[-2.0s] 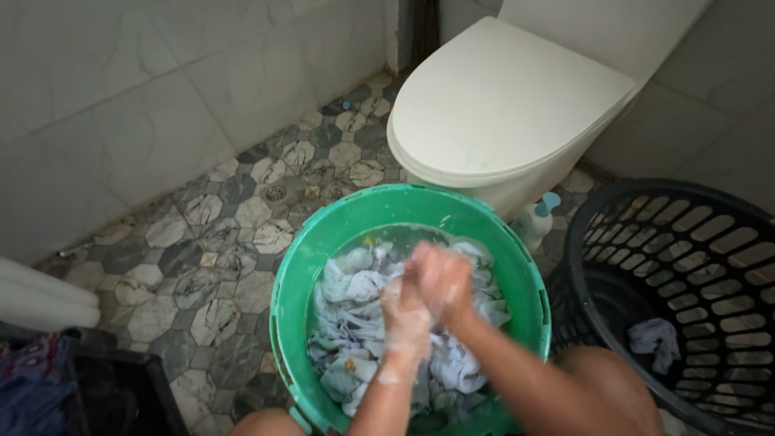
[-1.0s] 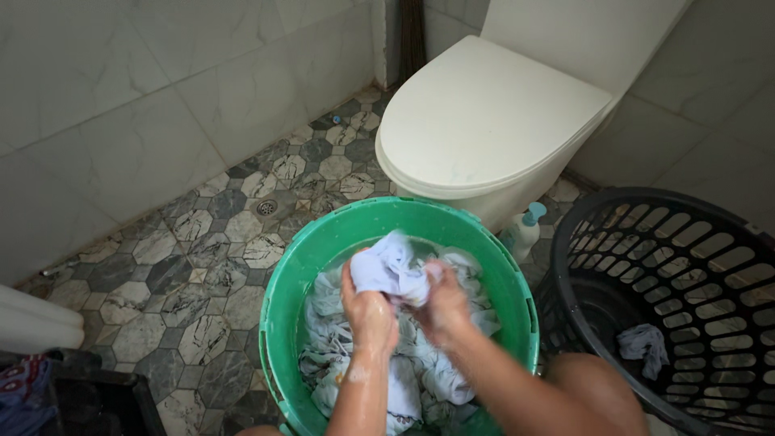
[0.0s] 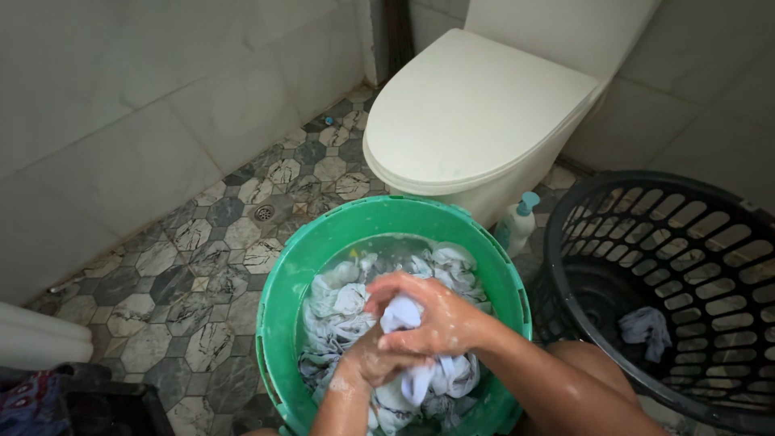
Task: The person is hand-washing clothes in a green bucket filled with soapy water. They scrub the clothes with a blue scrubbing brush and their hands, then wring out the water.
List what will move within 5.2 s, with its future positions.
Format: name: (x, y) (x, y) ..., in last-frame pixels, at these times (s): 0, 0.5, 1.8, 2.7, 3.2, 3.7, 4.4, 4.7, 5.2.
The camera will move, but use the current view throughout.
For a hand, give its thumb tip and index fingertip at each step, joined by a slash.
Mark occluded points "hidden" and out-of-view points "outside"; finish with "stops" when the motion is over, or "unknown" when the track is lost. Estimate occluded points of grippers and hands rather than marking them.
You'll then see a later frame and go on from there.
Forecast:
small white cloth: (406, 333) (403, 311) (654, 329) stops
small white cloth: hidden hidden (374, 298) (394, 288) (402, 243) (405, 264) (402, 247) (397, 242) (434, 261)
blue scrubbing block: (439, 325) (439, 325) (439, 325) (433, 298) (416, 303) (429, 252) (434, 241) (421, 251) (399, 268)
left hand: (428, 365)/(432, 330) (420, 347)/(420, 311) (390, 311)/(375, 290) (396, 277)/(388, 275) (400, 219)/(390, 203) (422, 276)/(410, 277) (384, 228)/(394, 236) (375, 209)/(390, 209) (404, 264)/(405, 253)
right hand: (388, 343)/(378, 299) (398, 320)/(398, 310) (635, 216)/(643, 204) (440, 314)/(432, 294) (409, 275)/(408, 266) (412, 248)/(422, 235) (425, 232)/(425, 220) (390, 275)/(395, 251) (410, 246)/(412, 234)

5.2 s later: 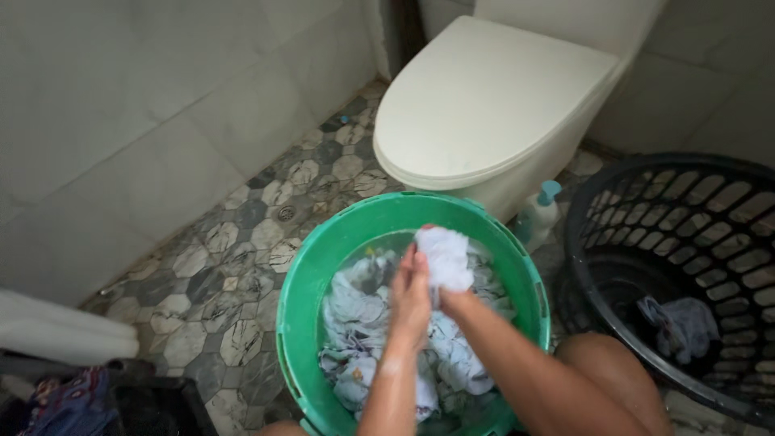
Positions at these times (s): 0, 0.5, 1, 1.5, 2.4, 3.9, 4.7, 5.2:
small white cloth: (444, 259) (378, 281) (415, 254) (414, 274) (424, 304) (406, 317) (404, 289) (415, 306)
blue scrubbing block: (406, 266) (380, 287) hidden hidden hidden (409, 339) stops
left hand: (414, 263)/(415, 252) (359, 284)/(393, 261) (364, 255)/(411, 224) (389, 260)/(399, 247) (414, 279)/(406, 261) (393, 277)/(402, 296) (378, 277)/(390, 279) (397, 271)/(413, 286)
right hand: (420, 245)/(422, 232) (381, 305)/(379, 278) (413, 268)/(399, 265) (409, 260)/(410, 240) (406, 268)/(398, 263) (391, 297)/(390, 295) (392, 287)/(407, 295) (395, 259)/(402, 254)

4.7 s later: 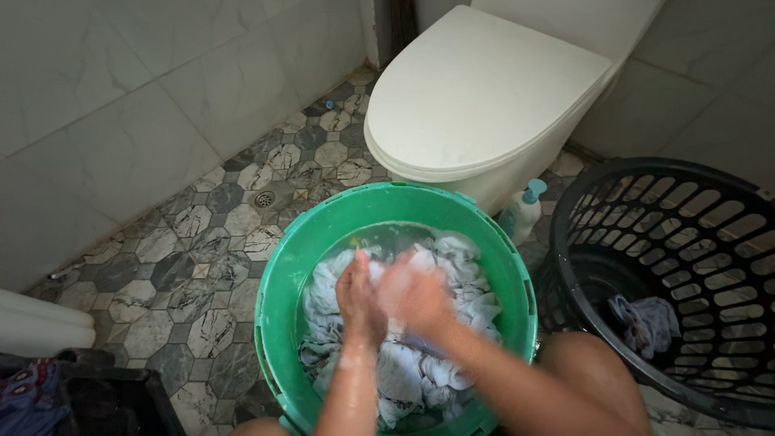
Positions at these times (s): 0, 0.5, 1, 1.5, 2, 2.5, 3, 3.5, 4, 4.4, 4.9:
small white cloth: (394, 279) (403, 296) (433, 252) (384, 303) (402, 302) (403, 262) (406, 305) (410, 312) (394, 272) (391, 311) (402, 293)
left hand: (366, 265)/(378, 267) (387, 259)/(402, 275) (404, 271)/(399, 281) (364, 266)/(383, 280) (379, 267)/(394, 274) (367, 252)/(379, 259) (378, 266)/(394, 287) (384, 280)/(399, 272) (370, 254)/(382, 261) (373, 263)/(390, 276) (375, 258)/(390, 272)
right hand: (383, 276)/(398, 285) (386, 247)/(392, 242) (465, 191)/(465, 194) (366, 304)/(379, 314) (389, 251)/(386, 242) (417, 255)/(422, 244) (399, 244)/(401, 261) (412, 305)/(399, 295) (417, 274)/(422, 259) (375, 296)/(386, 301) (392, 258)/(390, 233)

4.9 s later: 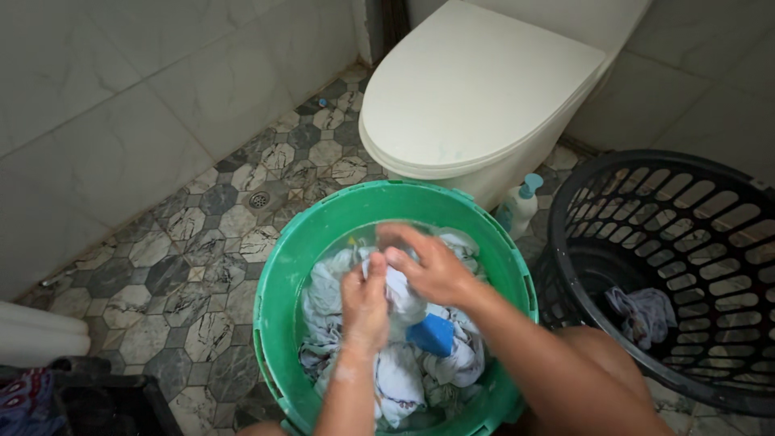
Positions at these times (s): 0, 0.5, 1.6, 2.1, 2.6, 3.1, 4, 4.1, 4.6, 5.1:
small white cloth: (402, 293) (432, 255) (431, 249) (385, 313) (402, 294) (403, 295) (413, 259) (427, 251) (388, 317) (404, 295)
left hand: (374, 259)/(389, 272) (405, 275)/(403, 275) (412, 284)/(408, 271) (381, 268)/(392, 263) (377, 263)/(394, 264) (424, 290)/(420, 287) (373, 266)/(374, 272) (385, 269)/(386, 280) (382, 263)/(396, 274) (406, 279)/(397, 274)
right hand: (391, 259)/(388, 233) (469, 194)/(461, 201) (458, 204)/(460, 207) (358, 300)/(371, 303) (397, 260)/(392, 242) (419, 278)/(403, 231) (449, 217)/(442, 207) (466, 198)/(471, 190) (377, 291)/(378, 284) (419, 283)/(418, 278)

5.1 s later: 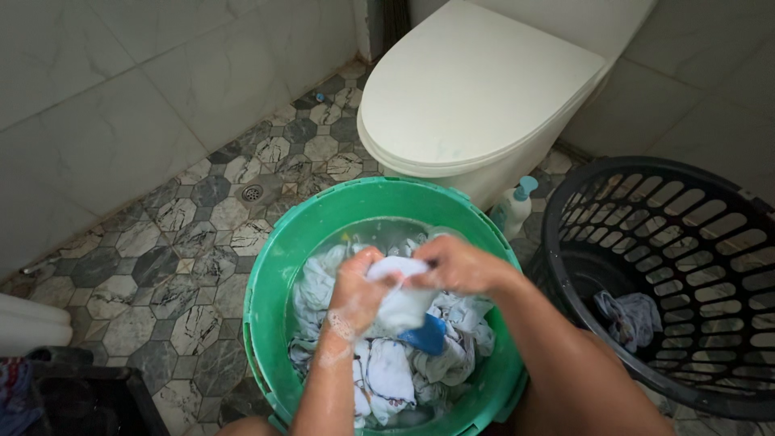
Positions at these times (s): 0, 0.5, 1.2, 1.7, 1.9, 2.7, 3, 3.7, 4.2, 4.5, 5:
small white cloth: (400, 291) (388, 302) (414, 267) (386, 266) (386, 291) (410, 295) (434, 242) (389, 280) (423, 271) (406, 252) (403, 286)
left hand: (402, 275)/(393, 270) (362, 257)/(377, 275) (424, 281)/(406, 263) (349, 240)/(371, 254) (369, 249)/(393, 254) (390, 254)/(398, 253) (422, 292)/(407, 285) (375, 255)/(395, 269) (413, 289)/(406, 271) (364, 252)/(373, 262) (377, 254)/(392, 275)
right hand: (415, 279)/(414, 275) (382, 274)/(388, 269) (416, 265)/(416, 256) (414, 254)/(421, 249) (379, 262)/(389, 258) (410, 277)/(412, 258) (465, 203)/(461, 193) (377, 252)/(386, 261) (434, 237)/(426, 221) (412, 244)/(422, 230) (397, 241)/(398, 233)

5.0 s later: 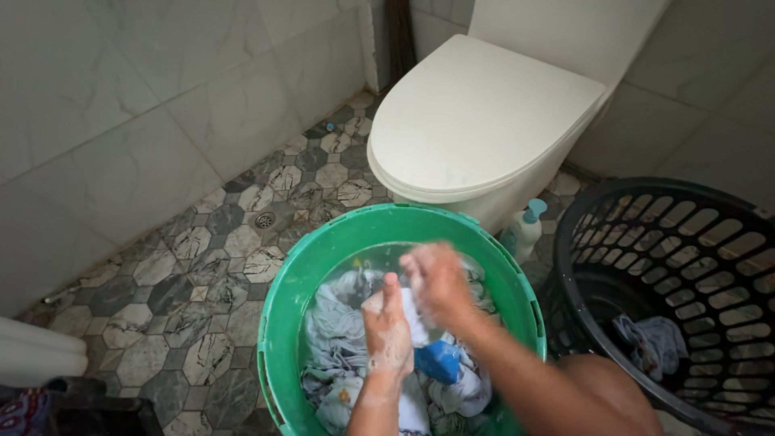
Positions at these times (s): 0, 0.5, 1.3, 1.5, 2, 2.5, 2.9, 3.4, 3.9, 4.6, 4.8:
small white cloth: (414, 312) (462, 265) (416, 326) (420, 306) (396, 317) (418, 318) (452, 269) (396, 320) (426, 318) (393, 342) (429, 322)
left hand: (387, 280)/(403, 301) (423, 302)/(420, 298) (382, 278)/(398, 296) (428, 315)/(418, 299) (385, 286)/(403, 289) (393, 281)/(410, 294) (424, 314)/(414, 299) (386, 297)/(392, 278) (421, 316)/(410, 301) (378, 285)/(391, 303) (394, 289)/(411, 317)
right hand: (407, 267)/(408, 259) (509, 208)/(512, 203) (409, 291)/(402, 263) (420, 297)/(421, 289) (385, 301)/(396, 296) (423, 265)/(420, 242) (502, 209)/(491, 210) (371, 324)/(386, 326) (430, 267)/(432, 272) (365, 356)/(386, 361) (411, 263)/(414, 251)

